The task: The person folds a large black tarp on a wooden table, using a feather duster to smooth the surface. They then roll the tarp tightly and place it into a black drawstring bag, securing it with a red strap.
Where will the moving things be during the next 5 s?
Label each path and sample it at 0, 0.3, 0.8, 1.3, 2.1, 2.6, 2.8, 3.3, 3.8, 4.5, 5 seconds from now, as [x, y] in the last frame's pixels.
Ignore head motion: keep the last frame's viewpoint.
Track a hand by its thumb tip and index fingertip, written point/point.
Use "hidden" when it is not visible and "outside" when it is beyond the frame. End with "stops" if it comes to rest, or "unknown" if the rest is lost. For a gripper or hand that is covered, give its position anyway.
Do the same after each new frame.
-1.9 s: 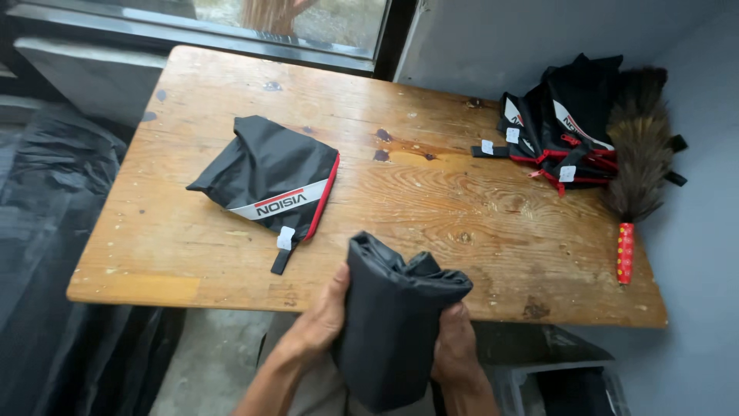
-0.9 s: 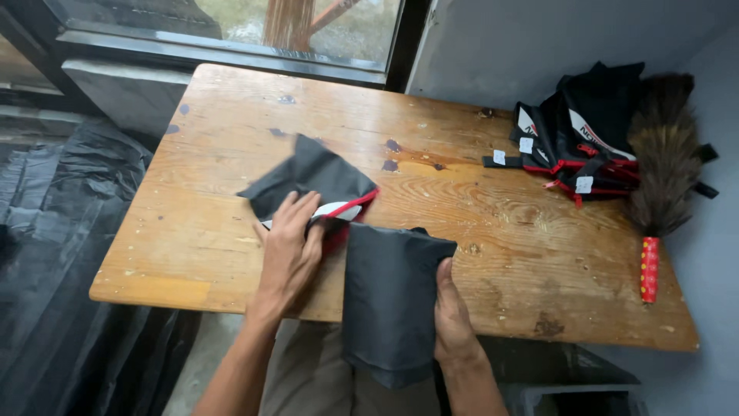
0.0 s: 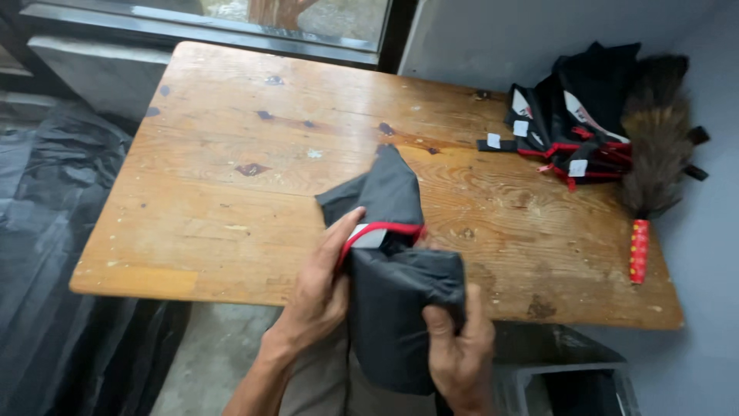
rolled black tarp: [402, 318] [397, 321] [408, 317] [422, 309] [424, 306] [423, 297] [420, 298] [420, 281] [460, 268] [469, 269] [471, 270]
black pouch with red zipper: [379, 202] [386, 208] [348, 218] [385, 205] [414, 201] [398, 202] [403, 203] [388, 209] [391, 213] stops
left hand: [337, 270]/[355, 215] [361, 276]/[362, 225] [368, 294]/[363, 239] [368, 279]/[375, 247] [387, 252]/[387, 238] [386, 267]/[385, 257] [386, 265]/[382, 261] [384, 274]/[378, 269] [379, 277]/[372, 271] [373, 280]/[366, 278] [377, 288]/[372, 280]
right hand: [435, 307]/[447, 288] [411, 301]/[440, 248] [401, 284]/[400, 269] [419, 290]/[427, 252] [412, 292]/[422, 262] [411, 284]/[426, 264] [410, 289]/[421, 269] [409, 284]/[411, 263] [415, 286]/[409, 271] [410, 286]/[403, 273] [408, 283]/[405, 270]

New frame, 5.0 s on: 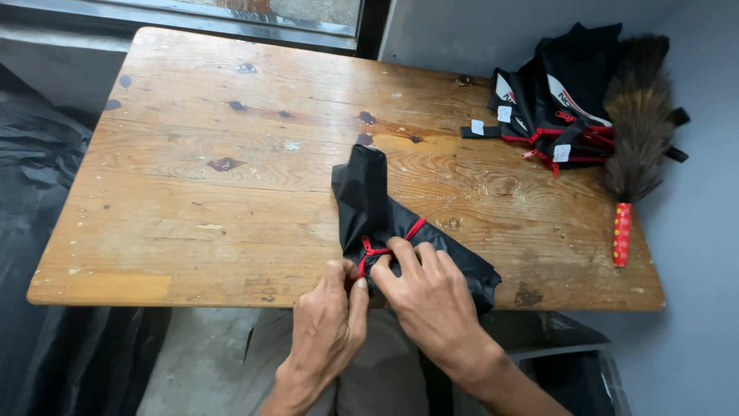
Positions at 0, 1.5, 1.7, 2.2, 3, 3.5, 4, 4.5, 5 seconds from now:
rolled black tarp: [456, 260] [439, 296] [439, 303] [396, 278] hidden hidden hidden hidden [381, 202]
black pouch with red zipper: [368, 208] [400, 187] [427, 173] [450, 195] [451, 234] [437, 246] [434, 238] [427, 235] [373, 279]
left hand: [359, 282]/[354, 274] [409, 271]/[398, 251] [394, 244]/[327, 150] [407, 271]/[390, 163] [397, 283]/[406, 202] [392, 297]/[401, 188] [392, 308]/[374, 189] [385, 265]/[369, 228] [344, 236]/[358, 227]
right hand: [391, 276]/[387, 262] [429, 250]/[460, 239] [460, 245]/[501, 239] [455, 273]/[465, 242] [426, 283]/[445, 230] [416, 277]/[442, 229] [409, 288]/[440, 249] [397, 270]/[440, 232] [434, 254]/[415, 233]

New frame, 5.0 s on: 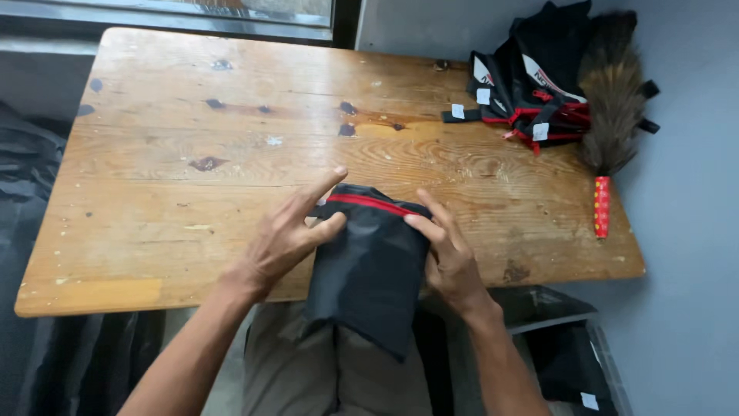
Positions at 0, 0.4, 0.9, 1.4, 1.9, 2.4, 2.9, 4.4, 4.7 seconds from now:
rolled black tarp: [369, 193] [348, 280] [325, 375] [353, 291] [383, 203] [353, 218] [316, 227] [334, 221] [331, 215]
black pouch with red zipper: [367, 268] [362, 273] outside [397, 294] [326, 191] [317, 178] [300, 169] [325, 165] [317, 162]
left hand: [336, 228]/[349, 219] [354, 285]/[333, 216] outside/[307, 388] [361, 297]/[365, 282] [340, 267]/[306, 172] [309, 245]/[322, 182] [276, 226]/[271, 178] [306, 220]/[297, 190] [294, 204]/[290, 193]
right hand: [424, 240]/[404, 220] [368, 298]/[412, 226] [339, 414]/[360, 368] [376, 329]/[410, 315] [389, 230]/[399, 201] [371, 237]/[374, 180] [360, 222]/[346, 194] [357, 222]/[355, 187] [354, 214]/[354, 186]

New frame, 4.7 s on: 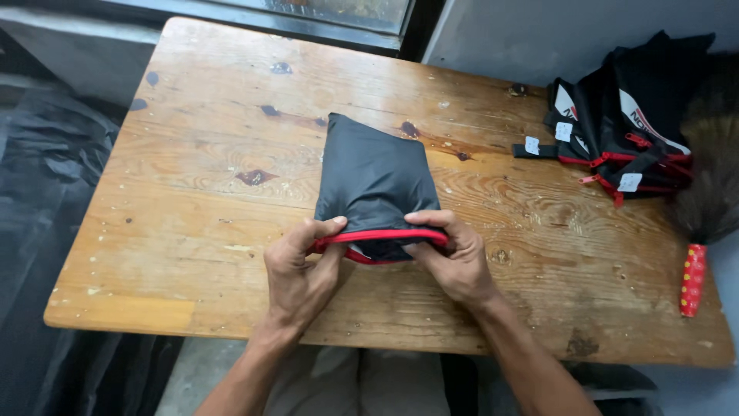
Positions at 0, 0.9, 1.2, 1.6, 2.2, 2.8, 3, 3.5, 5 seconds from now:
rolled black tarp: [383, 250] [401, 257] [385, 256] hidden hidden hidden hidden hidden hidden
black pouch with red zipper: [375, 187] [388, 191] [366, 191] [351, 221] [346, 263] [353, 258] [348, 262] [360, 256] [340, 268]
left hand: [344, 233]/[343, 222] [362, 249]/[369, 245] [334, 239]/[337, 235] [359, 295]/[361, 284] [398, 302]/[408, 230] [392, 327]/[408, 236] [394, 319]/[410, 233] [403, 323]/[413, 229] [404, 330]/[413, 247]
right hand: [407, 248]/[412, 218] [408, 244]/[415, 224] [395, 274]/[399, 218] [407, 243]/[403, 238] [429, 266]/[447, 228] [375, 313]/[411, 240] [380, 311]/[400, 240] [403, 328]/[437, 246] [417, 278]/[408, 232]

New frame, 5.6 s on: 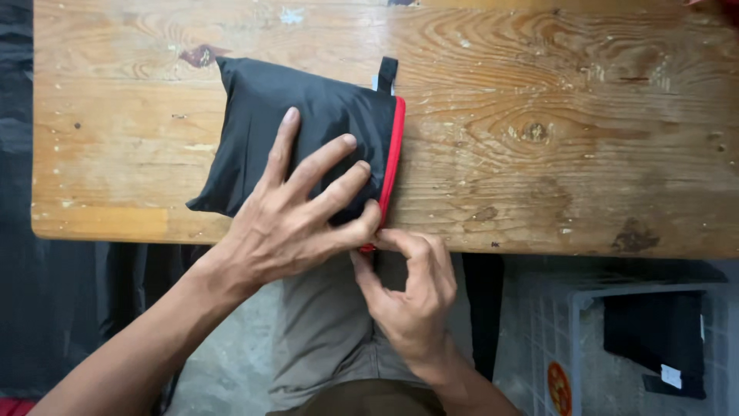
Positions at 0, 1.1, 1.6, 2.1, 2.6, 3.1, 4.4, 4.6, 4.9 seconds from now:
rolled black tarp: hidden hidden [403, 176] [411, 240] [373, 205] [375, 144] [339, 130] [350, 131] [368, 142]
black pouch with red zipper: [303, 148] [296, 165] [326, 179] [376, 238] [343, 234] [328, 187] [294, 174] [302, 176] [311, 188]
left hand: [369, 209]/[371, 210] [361, 259]/[358, 265] [356, 285]/[348, 282] [259, 303]/[271, 261] [322, 319]/[256, 251] [312, 237]/[249, 229] [299, 249]/[264, 163] [292, 251]/[261, 187] [300, 221]/[270, 185]
right hand: [360, 248]/[382, 237] [398, 248]/[397, 242] [402, 252]/[414, 223] [391, 274]/[355, 260] [345, 272]/[322, 246] [321, 236]/[312, 215] [280, 242]/[254, 206] [280, 246]/[273, 206] [289, 250]/[293, 190]

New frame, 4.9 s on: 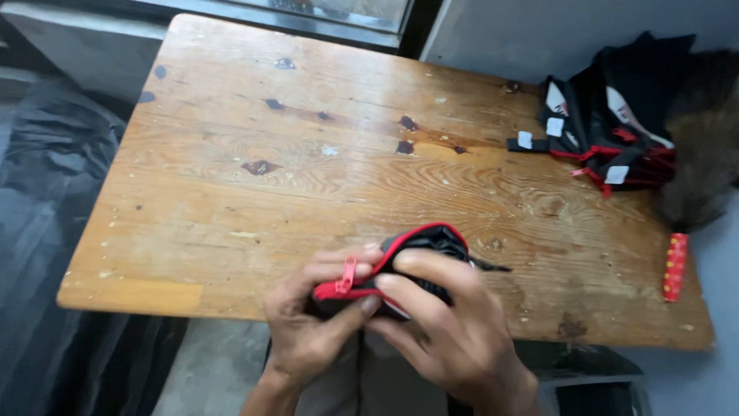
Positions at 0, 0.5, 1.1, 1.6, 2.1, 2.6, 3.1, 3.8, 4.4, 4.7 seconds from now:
rolled black tarp: [430, 248] [402, 276] [432, 279] [403, 280] [435, 265] [423, 286] [418, 276] [422, 261] [423, 269] [421, 257]
black pouch with red zipper: [390, 273] [386, 271] [401, 283] [399, 294] [402, 288] [399, 298] [399, 289] [391, 290] [401, 283] [399, 280]
left hand: [374, 296]/[363, 269] [374, 298]/[365, 278] [381, 300]/[365, 294] [385, 305]/[364, 297] [372, 330]/[368, 315] [361, 341]/[362, 309] [358, 336]/[355, 298] [356, 335]/[360, 292] [370, 335]/[372, 270] [357, 334]/[370, 273]
right hand: [368, 315]/[387, 273] [361, 302]/[392, 264] [415, 326]/[467, 218] [413, 295]/[426, 286] [333, 340]/[350, 286] [352, 337]/[358, 332] [385, 315]/[390, 320] [400, 327]/[388, 306] [404, 326]/[405, 308] [401, 320]/[387, 308]

